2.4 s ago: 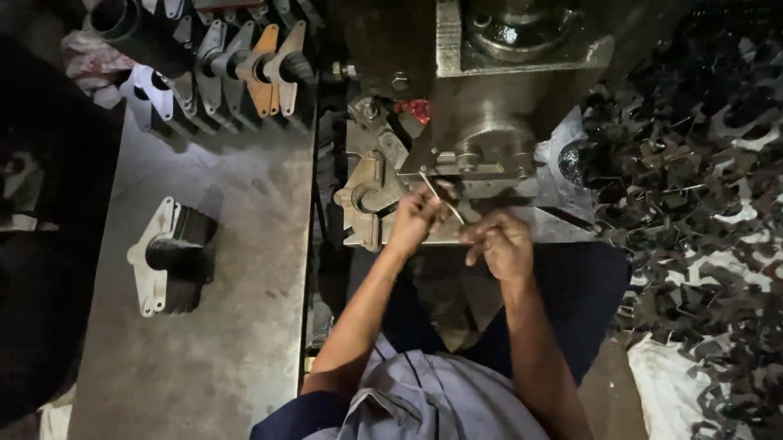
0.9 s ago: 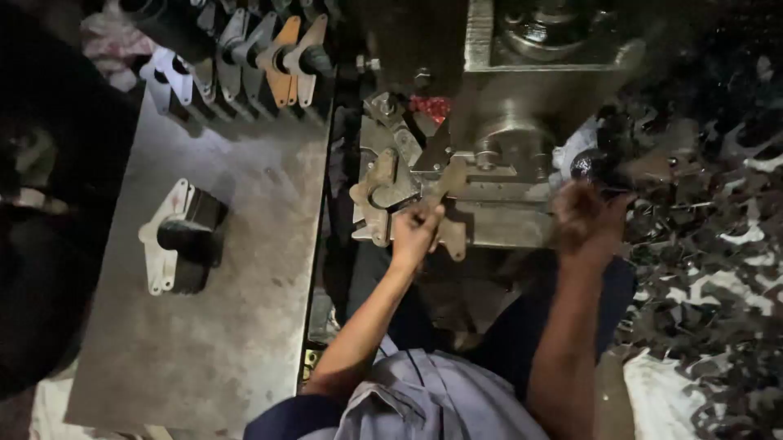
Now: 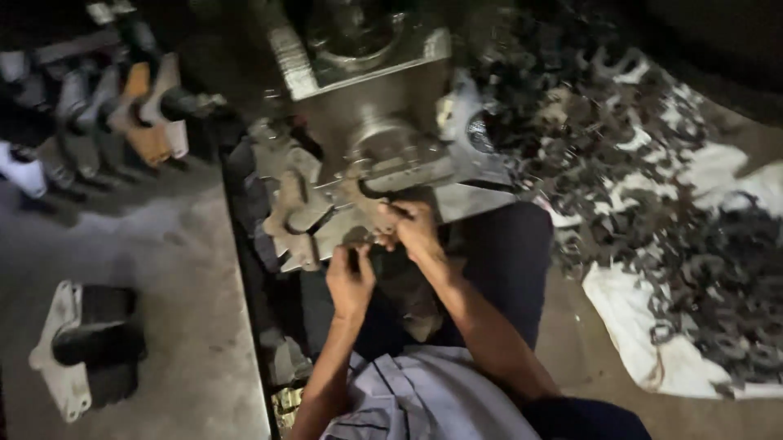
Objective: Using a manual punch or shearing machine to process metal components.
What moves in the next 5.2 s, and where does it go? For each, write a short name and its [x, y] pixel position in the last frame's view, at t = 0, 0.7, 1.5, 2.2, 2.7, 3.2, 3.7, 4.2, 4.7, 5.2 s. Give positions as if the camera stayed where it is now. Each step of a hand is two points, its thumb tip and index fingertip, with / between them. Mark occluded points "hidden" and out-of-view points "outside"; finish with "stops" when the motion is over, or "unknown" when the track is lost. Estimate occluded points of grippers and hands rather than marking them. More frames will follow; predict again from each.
flat metal bracket plate: [365, 203] [383, 193] [399, 194] [468, 163] hidden hidden hidden hidden hidden hidden
flat metal bracket plate: [285, 220] [285, 220] [299, 208] [305, 227] [369, 208] [358, 190] [362, 202] [390, 199] [403, 185] [559, 89]
flat metal bracket plate: hidden hidden hidden [288, 211] [288, 211] [288, 211] [288, 211] [288, 211] [297, 214] [364, 209]
left hand: [364, 249]/[359, 249] [363, 199]/[358, 187] [288, 218]/[257, 218] [290, 224]/[286, 226] [355, 191]/[358, 211] [355, 244]/[337, 234] [355, 192]/[363, 191] [304, 225]/[293, 209] [285, 220]/[272, 238] [348, 217]/[350, 227]
right hand: [383, 209]/[380, 212] [418, 187]/[405, 177] [419, 197]/[407, 189] [471, 154]/[465, 160] [390, 215]/[386, 224] [395, 201]/[384, 216] [419, 206]/[402, 198] [413, 202]/[396, 198] [413, 187]/[434, 159] [500, 158]/[481, 160]

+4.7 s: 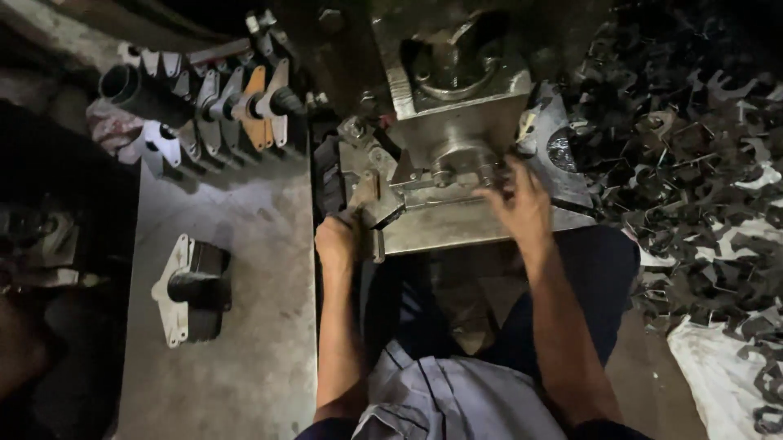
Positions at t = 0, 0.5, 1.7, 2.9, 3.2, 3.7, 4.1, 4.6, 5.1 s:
flat metal bracket plate: [471, 189] [650, 102] hidden hidden hidden hidden hidden hidden hidden
flat metal bracket plate: [363, 210] [428, 211] [455, 191] [473, 192] [498, 195] hidden hidden hidden hidden
flat metal bracket plate: hidden [345, 211] [345, 211] [368, 212] [361, 213] [439, 211] [426, 208] [447, 202] [450, 212]
left hand: [354, 214]/[341, 229] [415, 214]/[415, 224] [434, 197]/[431, 177] [364, 218]/[351, 232] [362, 221]/[354, 211] [432, 203]/[434, 215] [427, 224]/[421, 233] [432, 198]/[434, 187] [420, 236]/[424, 227]
right hand: [481, 193]/[505, 166] [576, 170]/[554, 171] [484, 189]/[467, 187] [488, 188]/[505, 173] [522, 198]/[521, 195] [456, 236]/[450, 245] [456, 225]/[449, 237] [488, 207]/[467, 199] [478, 218]/[464, 212]

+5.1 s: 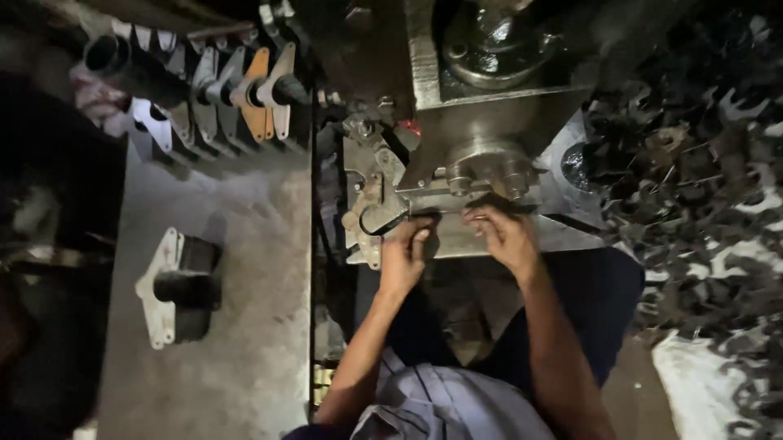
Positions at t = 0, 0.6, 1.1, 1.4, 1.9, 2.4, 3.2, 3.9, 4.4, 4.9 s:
flat metal bracket plate: [455, 210] [490, 185] [646, 154] hidden hidden hidden hidden hidden hidden hidden
flat metal bracket plate: [360, 219] [376, 194] [407, 221] [447, 199] [440, 198] [468, 204] [477, 197] [575, 194] hidden hidden
flat metal bracket plate: hidden hidden [360, 206] [360, 206] [360, 206] [360, 206] [360, 206] [360, 212] [434, 209] [443, 190]
left hand: [422, 231]/[427, 222] [370, 204]/[351, 220] [399, 218]/[398, 223] [438, 189]/[437, 209] [431, 229]/[421, 234] [445, 202]/[446, 192] [372, 198]/[346, 190] [368, 211]/[359, 214] [433, 187]/[432, 203] [421, 243]/[413, 231]
right hand: [482, 219]/[469, 212] [505, 193]/[526, 169] [586, 185]/[577, 187] [464, 220]/[456, 224] [466, 207]/[451, 220] [509, 201]/[486, 189] [499, 207]/[487, 195] [581, 179]/[576, 179] [454, 223]/[445, 229] [492, 207]/[448, 228]

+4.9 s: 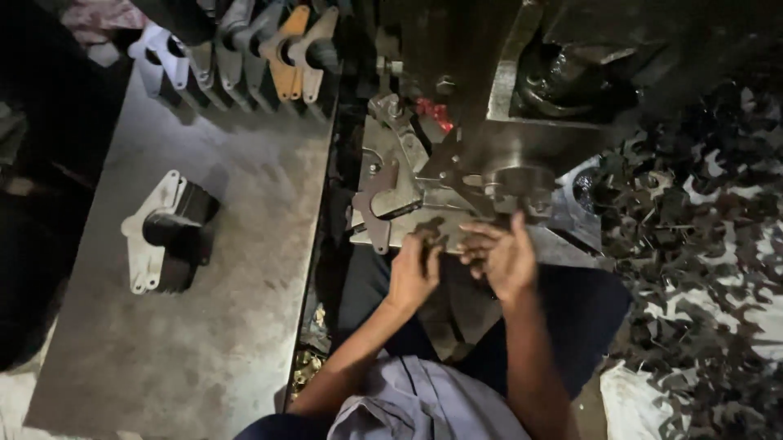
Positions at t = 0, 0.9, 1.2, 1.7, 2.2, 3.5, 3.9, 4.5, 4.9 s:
flat metal bracket plate: [465, 189] [484, 208] [483, 207] [493, 203] [516, 217] hidden hidden hidden hidden
dark brown bracket plate: [371, 203] [371, 203] [371, 203] [373, 191] [376, 191] [455, 204] [456, 213] [446, 212] [474, 215]
left hand: [433, 238]/[427, 226] [436, 219]/[442, 210] [380, 205]/[357, 187] [367, 200]/[349, 213] [363, 199]/[351, 204] [445, 251]/[438, 247] [440, 255]/[435, 240] [446, 211]/[452, 207] [412, 219]/[411, 211]
right hand: [511, 213]/[464, 227] [511, 223]/[500, 210] [512, 220]/[498, 209] [506, 208]/[519, 189] [531, 210]/[529, 211] [471, 229]/[461, 243] [492, 220]/[462, 230] [496, 238]/[479, 230] [509, 230]/[497, 223]

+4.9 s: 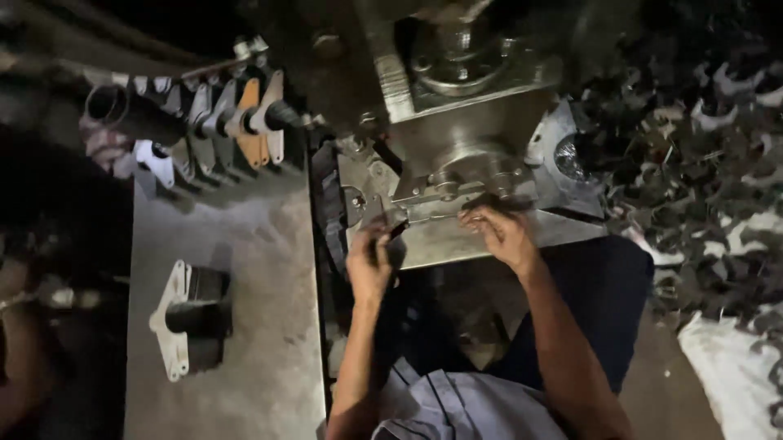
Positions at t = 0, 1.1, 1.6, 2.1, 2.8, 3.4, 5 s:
dark brown bracket plate: [443, 216] [556, 199] hidden hidden hidden hidden hidden
dark brown bracket plate: [373, 216] [346, 232] [426, 212] [424, 209] [432, 224] [463, 219] hidden
dark brown bracket plate: hidden hidden [351, 241] [351, 241] [351, 241] [351, 241] [401, 261]
left hand: [385, 237]/[383, 230] [354, 229]/[343, 240] [418, 211]/[421, 229] [427, 253]/[421, 253] [429, 219]/[429, 221] [372, 244]/[364, 233] unknown
right hand: [479, 221]/[465, 218] [596, 181]/[560, 183] [445, 224]/[437, 241] [446, 215]/[441, 227] [485, 230]/[471, 233] [489, 227]/[476, 220] [451, 282]/[425, 278]

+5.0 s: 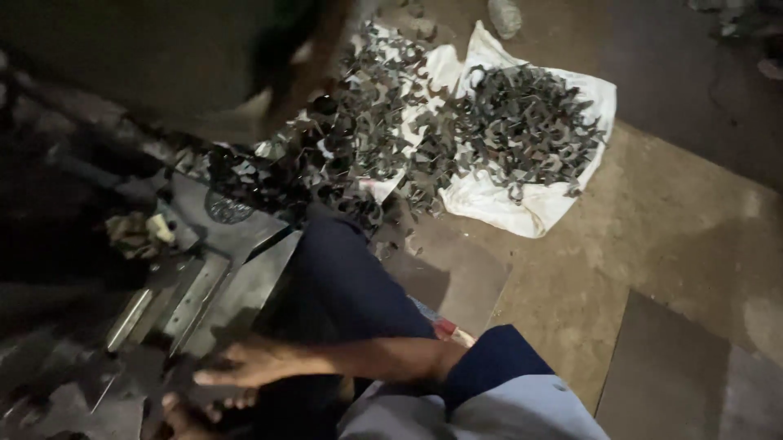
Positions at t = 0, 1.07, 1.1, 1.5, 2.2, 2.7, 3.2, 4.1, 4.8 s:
dark brown bracket plate: [165, 376] outside outside outside outside outside outside hidden hidden
right hand: [224, 346]/[206, 364] [14, 407]/[38, 425] [14, 404]/[38, 422] outside/[6, 420] [6, 429]/outside [45, 384]/[10, 397] [8, 355]/[2, 339] outside outside

